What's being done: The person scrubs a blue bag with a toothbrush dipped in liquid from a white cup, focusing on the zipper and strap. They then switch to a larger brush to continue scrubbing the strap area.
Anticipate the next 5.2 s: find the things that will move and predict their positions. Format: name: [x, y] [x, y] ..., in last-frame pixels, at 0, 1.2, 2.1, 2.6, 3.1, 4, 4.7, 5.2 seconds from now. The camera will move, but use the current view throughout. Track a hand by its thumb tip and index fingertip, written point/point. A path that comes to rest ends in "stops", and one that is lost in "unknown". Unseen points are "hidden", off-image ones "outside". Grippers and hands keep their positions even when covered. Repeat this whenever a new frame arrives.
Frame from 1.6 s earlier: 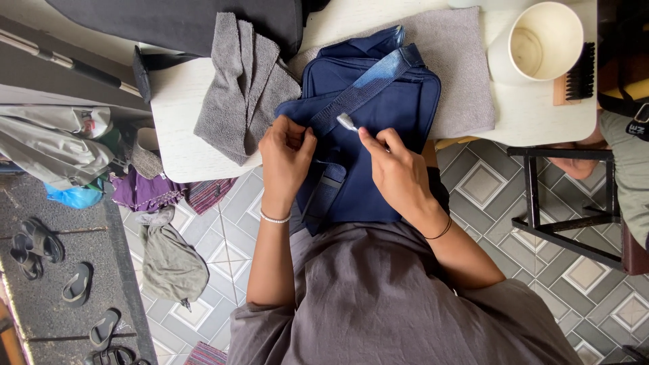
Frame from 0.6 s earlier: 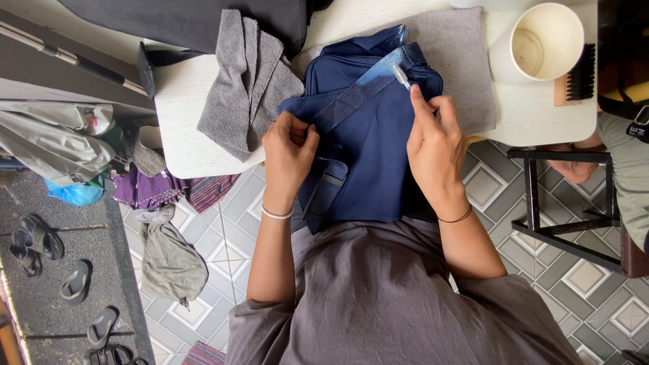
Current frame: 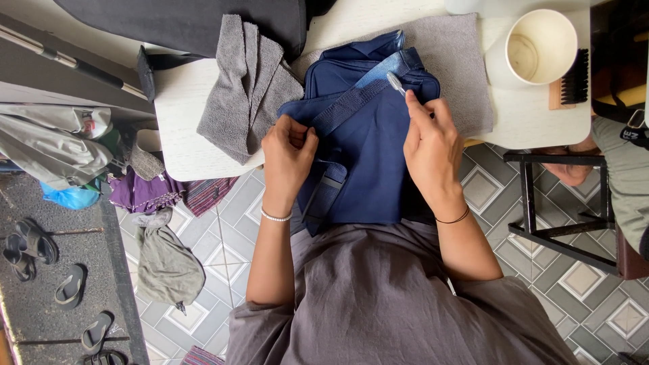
clear toothbrush: [408, 95] [342, 133] [341, 126] [359, 128] [356, 136] [544, 49] [334, 136] [331, 132]
left hand: [313, 133]/[305, 132] [305, 133]/[294, 145] [292, 143]/[298, 145] [291, 142]/[294, 145] [296, 139]/[294, 144] [300, 137]/[294, 150] [292, 140]/[299, 145] [285, 147]/[296, 140]
right hand: [408, 118]/[398, 99] [357, 144]/[343, 128] [351, 146]/[333, 131] [367, 145]/[348, 133] [371, 148]/[351, 140] [556, 56]/[546, 57] [350, 143]/[332, 133] [345, 148]/[322, 140]

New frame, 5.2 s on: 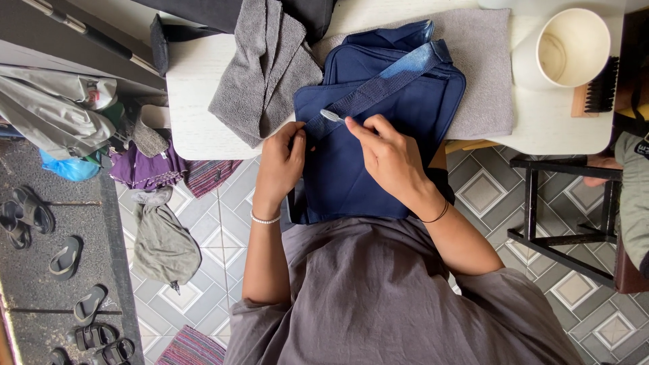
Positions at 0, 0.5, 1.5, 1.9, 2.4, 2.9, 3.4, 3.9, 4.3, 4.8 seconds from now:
clear toothbrush: [349, 122] [336, 136] [376, 124] [340, 131] [354, 125] [375, 123] [380, 99] [377, 101] [387, 106] [409, 109]
left hand: [300, 133]/[311, 127] [300, 132]/[310, 125] [301, 131]/[312, 128] [301, 129]/[311, 127] [301, 130]/[311, 127] [302, 130]/[311, 126] [301, 130]/[309, 123] [302, 130]/[308, 122] [301, 130]/[308, 123] [308, 143]/[301, 143]
right hand: [361, 139]/[339, 129] [357, 143]/[336, 136] [391, 133]/[373, 123] [359, 140]/[340, 127] [374, 135]/[356, 119] [385, 139]/[367, 126] [386, 124]/[371, 105] [384, 125]/[371, 107] [395, 125]/[382, 110] [424, 120]/[409, 104]

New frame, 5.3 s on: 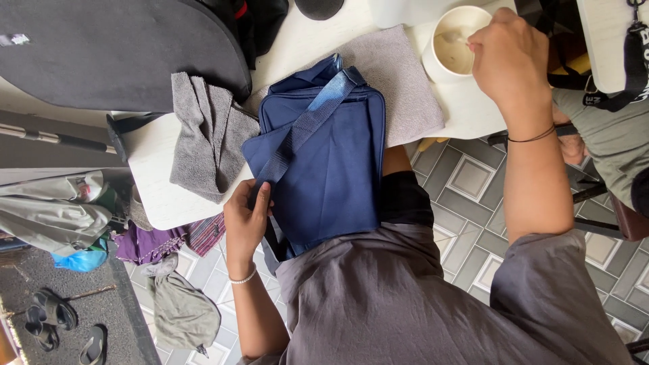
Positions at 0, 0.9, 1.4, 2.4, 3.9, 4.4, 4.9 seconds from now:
clear toothbrush: [467, 43] [288, 176] [280, 188] [298, 172] [279, 199] [283, 204] [326, 154]
left hand: [267, 185]/[267, 191] [261, 204]/[263, 175] [264, 203]/[266, 172] [254, 190]/[256, 188] [249, 211]/[253, 195] [252, 212]/[244, 172] [266, 212]/[246, 181]
right hand: [478, 48]/[469, 53] [303, 183]/[288, 175] [297, 191]/[278, 188] [314, 182]/[297, 175] [295, 199]/[276, 193] [303, 203]/[284, 198] [339, 162]/[327, 147]

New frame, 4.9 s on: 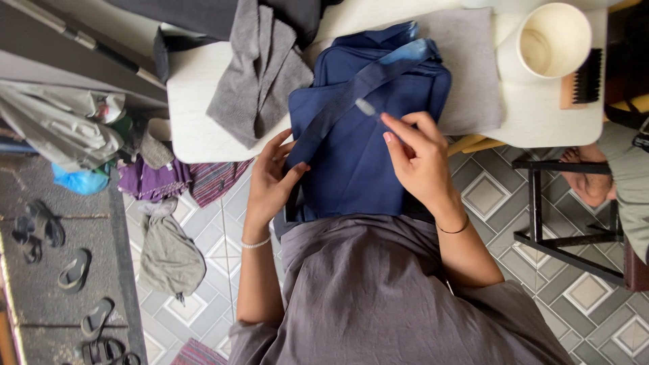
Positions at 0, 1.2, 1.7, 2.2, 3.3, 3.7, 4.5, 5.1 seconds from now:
clear toothbrush: [382, 120] [437, 101] [321, 173] [330, 162] [369, 114] [374, 118] [360, 124] [344, 146]
left hand: [302, 167]/[288, 130] [297, 179]/[298, 159] [280, 164]/[289, 148] [295, 169]/[292, 155] [303, 181]/[297, 168] [291, 179]/[297, 175] [296, 163]/[302, 158] [301, 155]/[310, 151]
right hand: [394, 131]/[387, 112] [449, 117]/[439, 98] [342, 174]/[323, 162] [352, 163]/[333, 154] [379, 135]/[365, 118] [381, 141]/[367, 124] [371, 147]/[350, 136] [372, 144]/[350, 135]

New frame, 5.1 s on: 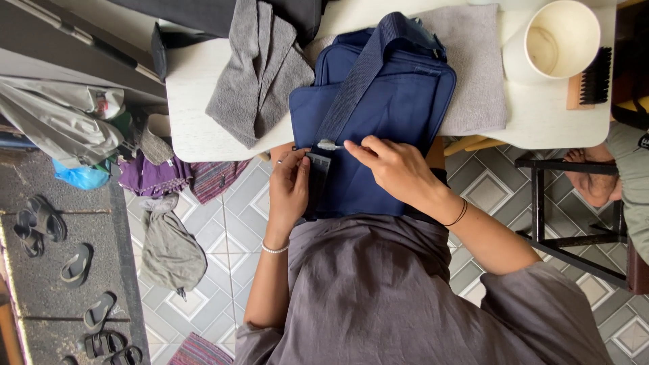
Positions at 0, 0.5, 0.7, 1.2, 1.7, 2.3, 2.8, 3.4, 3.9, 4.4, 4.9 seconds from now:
clear toothbrush: [347, 147] [357, 131] [353, 136] [483, 70] stops
wooden brush with black bristles: [590, 81] [590, 81] [590, 81] [590, 81] [590, 81] [587, 129] [358, 144] [340, 160] [348, 151] [357, 151] [339, 168]
left hand: [303, 155]/[312, 152] [304, 153]/[312, 149] [303, 153]/[313, 149] [315, 174]/[310, 188] [315, 189]/[316, 184] [316, 188]/[325, 164] [314, 191]/[316, 160] [324, 180]/[329, 149] [337, 183]/[339, 142] [335, 173]/[336, 135] [286, 156]/[334, 115]
right hand: [376, 145]/[353, 136] [387, 130]/[366, 118] [384, 134]/[364, 126] [495, 94]/[488, 66] [619, 81]/outside [584, 127]/[609, 108] [347, 162]/[338, 141] [348, 167]/[338, 143] [352, 163]/[343, 130] [352, 150]/[355, 119] [332, 164]/[333, 139]

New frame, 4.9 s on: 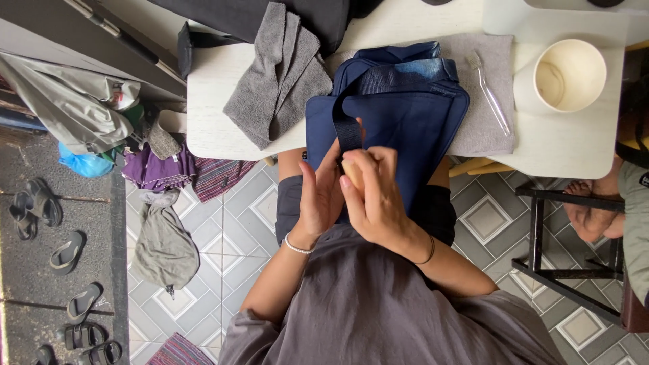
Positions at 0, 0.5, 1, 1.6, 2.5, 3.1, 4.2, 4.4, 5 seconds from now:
wooden brush with black bristles: [352, 175] [374, 134] [358, 177] [370, 145] [404, 163] [379, 166] [439, 105] [436, 101] [420, 115]
navy blue bag with strap: [386, 130] [384, 132] [383, 131] [387, 134] [387, 134] [390, 133] [382, 143] stops
left hand: [304, 158]/[352, 124] [292, 151]/[360, 124] [275, 164]/[350, 124] [286, 175]/[363, 135] [349, 157]/[353, 148] [360, 182]/[367, 146] [393, 154]/[404, 114] [391, 154]/[402, 112] [380, 151]/[391, 122]
right hand: [347, 170]/[350, 146] [381, 132]/[373, 108] [363, 168]/[356, 144] [374, 151]/[368, 124] [413, 158]/[412, 133] [380, 164]/[384, 131] [423, 121]/[429, 94] [428, 113]/[434, 86] [420, 115]/[419, 92]

